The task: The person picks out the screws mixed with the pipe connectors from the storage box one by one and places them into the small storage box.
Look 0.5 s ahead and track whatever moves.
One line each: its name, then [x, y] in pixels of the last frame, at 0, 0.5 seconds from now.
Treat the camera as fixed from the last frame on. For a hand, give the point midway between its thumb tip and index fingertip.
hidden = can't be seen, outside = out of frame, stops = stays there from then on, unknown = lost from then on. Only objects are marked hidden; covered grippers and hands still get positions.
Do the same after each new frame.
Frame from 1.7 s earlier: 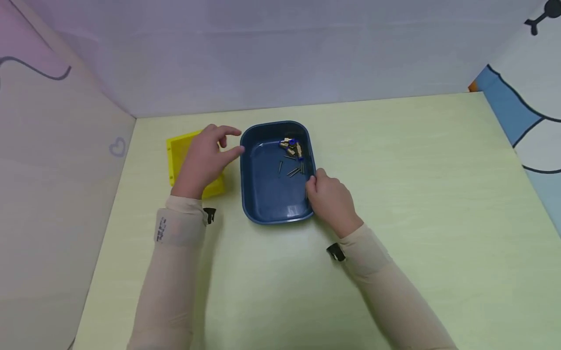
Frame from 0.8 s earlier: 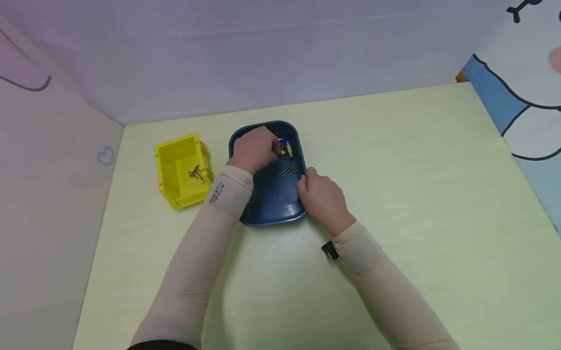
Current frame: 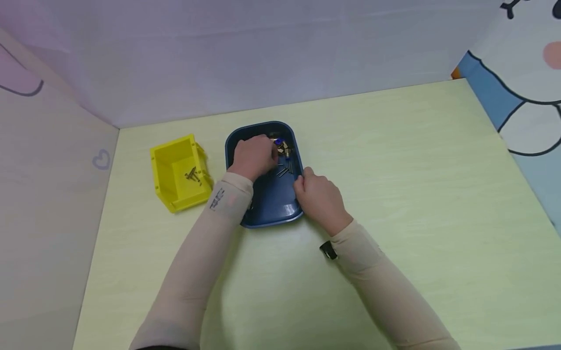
dark metal screw: [277, 156] [247, 135]
left hand: [273, 163] [239, 140]

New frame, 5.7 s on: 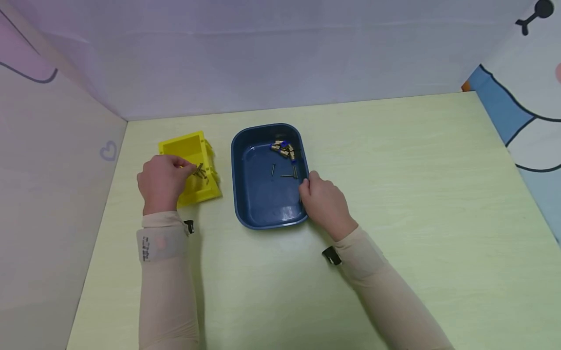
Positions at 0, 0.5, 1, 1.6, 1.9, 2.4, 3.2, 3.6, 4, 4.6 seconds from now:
dark metal screw: [287, 176] [287, 176] [287, 176] [287, 176] [287, 176] hidden hidden hidden [291, 154] [264, 140]
left hand: [190, 168] [214, 154] [255, 147] [285, 148] [290, 155] [291, 167] [288, 172] [288, 170] [287, 159] [261, 142]

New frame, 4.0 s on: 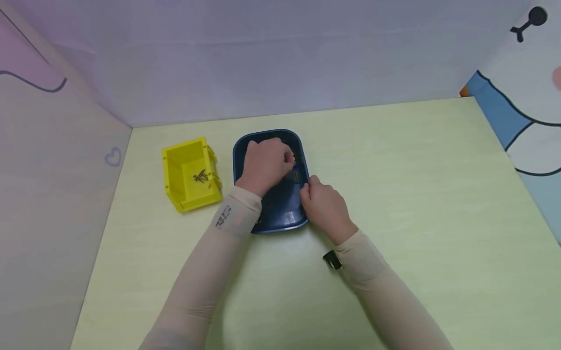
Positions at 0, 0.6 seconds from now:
dark metal screw: [292, 158] [265, 145]
left hand: [288, 164] [262, 147]

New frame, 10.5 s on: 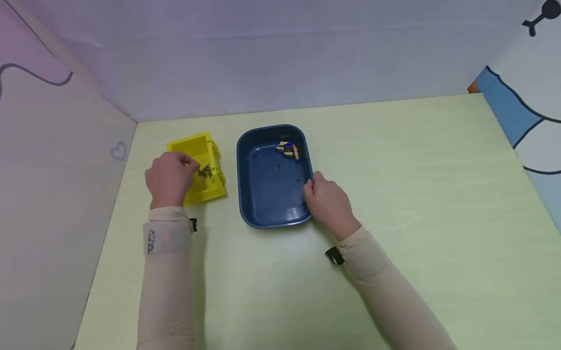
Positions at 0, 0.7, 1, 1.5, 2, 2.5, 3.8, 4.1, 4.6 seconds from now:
dark metal screw: [277, 170] [277, 170] hidden hidden hidden hidden [286, 145] [242, 142] [203, 158]
left hand: [194, 165] [259, 150] [288, 147] [289, 159] [278, 161] [275, 165] [283, 147] [240, 143] [200, 159]

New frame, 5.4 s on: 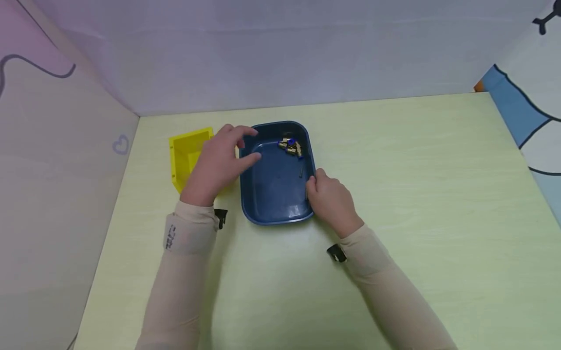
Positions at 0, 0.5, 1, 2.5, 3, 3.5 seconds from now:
left hand: [256, 145] [292, 152] [298, 165] [303, 167] [303, 170] [302, 172]

